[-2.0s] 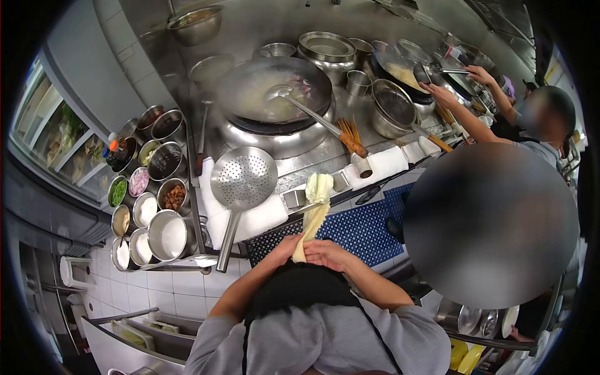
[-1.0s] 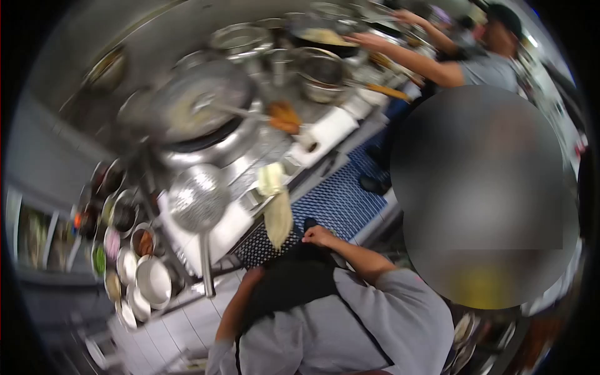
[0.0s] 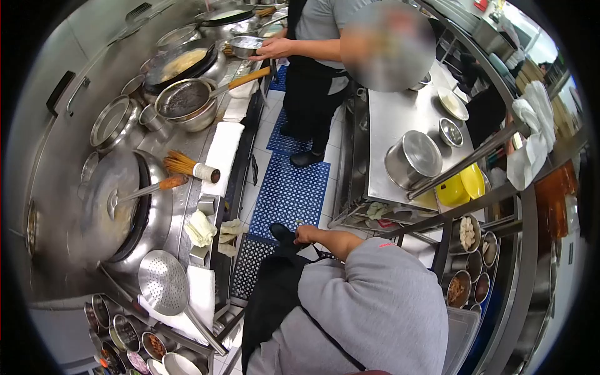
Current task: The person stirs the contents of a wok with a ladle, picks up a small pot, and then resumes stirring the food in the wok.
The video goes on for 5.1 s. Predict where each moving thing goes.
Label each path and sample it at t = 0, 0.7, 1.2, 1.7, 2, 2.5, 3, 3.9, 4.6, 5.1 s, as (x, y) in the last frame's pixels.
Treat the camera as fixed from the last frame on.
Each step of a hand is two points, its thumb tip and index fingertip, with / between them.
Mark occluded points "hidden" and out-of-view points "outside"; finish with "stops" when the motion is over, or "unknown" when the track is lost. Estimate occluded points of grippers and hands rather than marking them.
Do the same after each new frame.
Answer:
left hand: (252, 306)/(251, 307) (257, 292)/(258, 289) (272, 333)/(272, 336) (251, 306)/(252, 309) (251, 306)/(252, 309) (255, 317)/(257, 319) (261, 317)/(261, 318) (265, 311)/(268, 315) (251, 285)/(252, 286) (254, 318)/(256, 319)
right hand: (294, 243)/(299, 240) (267, 265)/(265, 264) (273, 263)/(270, 261) (274, 260)/(275, 258) (278, 260)/(277, 259) (271, 260)/(272, 258) (271, 263)/(271, 261) (158, 195)/(145, 188) (175, 198)/(157, 188) (152, 199)/(141, 191)

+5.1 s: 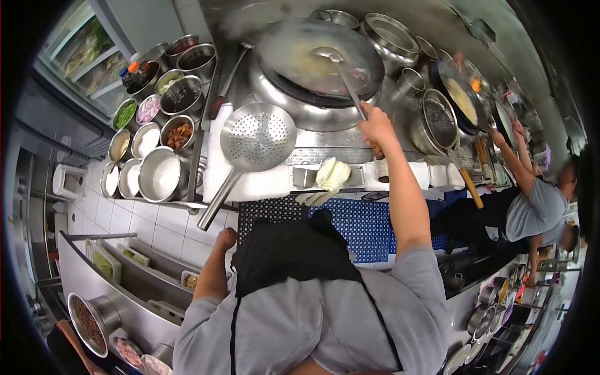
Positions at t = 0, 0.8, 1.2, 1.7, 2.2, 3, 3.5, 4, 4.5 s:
long steel ladle with wooden handle: (352, 92) (361, 108) (363, 113) (361, 115) (351, 90) (357, 101) (363, 103) (349, 87) (360, 100)
left hand: (238, 234)/(236, 236) (240, 237)/(238, 238) (261, 219)/(259, 214) (210, 191)/(211, 173) (274, 232)/(275, 225) (241, 241)/(238, 241) (248, 234)/(246, 233) (241, 249)/(239, 246) (239, 242)/(237, 243)
right hand: (362, 122)/(364, 104) (376, 146)/(377, 121) (380, 163)/(384, 139) (376, 165)/(381, 143) (363, 127)/(367, 108) (386, 142)/(383, 119) (387, 150)/(385, 125) (360, 118)/(362, 100) (369, 123)/(365, 103)

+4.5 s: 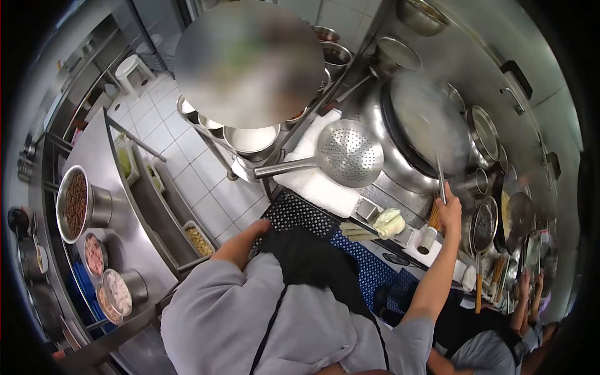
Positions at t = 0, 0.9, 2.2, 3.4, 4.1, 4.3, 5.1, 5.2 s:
long steel ladle with wooden handle: (441, 176) (448, 184) (448, 182) (445, 175) (446, 172) (446, 181) (459, 184) (456, 175)
left hand: (268, 230)/(265, 229) (294, 235)/(293, 236) (269, 229)/(269, 227) (272, 216)/(270, 222) (273, 222)/(273, 223) stops
right hand: (442, 200)/(448, 182) (448, 227)/(457, 208) (448, 221)/(455, 203) (436, 208)/(447, 194) (442, 206)/(450, 192) (446, 215)/(454, 196) (450, 203)/(451, 198) (448, 191)/(446, 192)

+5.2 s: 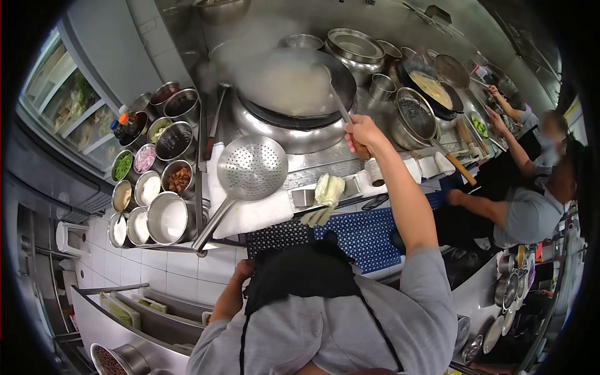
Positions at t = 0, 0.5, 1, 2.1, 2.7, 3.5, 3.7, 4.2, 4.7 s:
long steel ladle with wooden handle: (341, 107) (312, 109) (328, 110) (331, 110) (327, 106) (353, 133) (357, 134) (336, 115) (326, 111)
left hand: (253, 265)/(254, 266) (250, 271)/(252, 270) (249, 273)/(251, 273) (251, 272)/(251, 273) (250, 270)/(249, 273) (296, 252)/(302, 253) (291, 257)/(298, 256) (258, 273)/(257, 273) (247, 268)/(248, 271)
right hand: (346, 126)/(345, 128) (327, 107)/(324, 114) (341, 120)/(339, 121) (351, 136)/(346, 116) (344, 133)/(341, 113) (375, 156)/(367, 132) (380, 161)/(373, 137) (360, 146)/(355, 125) (343, 133)/(336, 113)

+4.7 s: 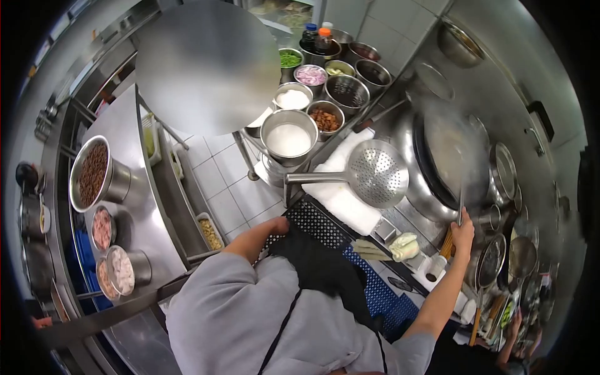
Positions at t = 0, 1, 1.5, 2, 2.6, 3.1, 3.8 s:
long steel ladle with wooden handle: (461, 199) (469, 225) (468, 218) (468, 198) (468, 215) (463, 219) (460, 221)
right hand: (456, 224)/(465, 208) (461, 265)/(472, 245) (459, 251)/(470, 234) (462, 220)/(471, 207) (464, 246)/(473, 227) (447, 252)/(460, 238) (439, 253)/(455, 240)

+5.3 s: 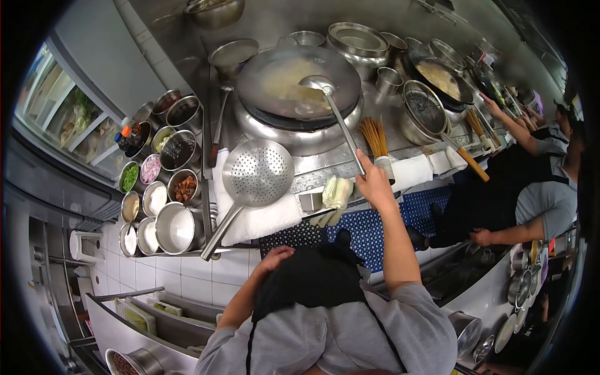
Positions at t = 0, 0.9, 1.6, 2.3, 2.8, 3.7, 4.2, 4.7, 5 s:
left hand: (291, 254)/(294, 252) (265, 283)/(263, 282) (265, 274)/(263, 274) (265, 274)/(264, 275) (262, 273)/(261, 274) stops

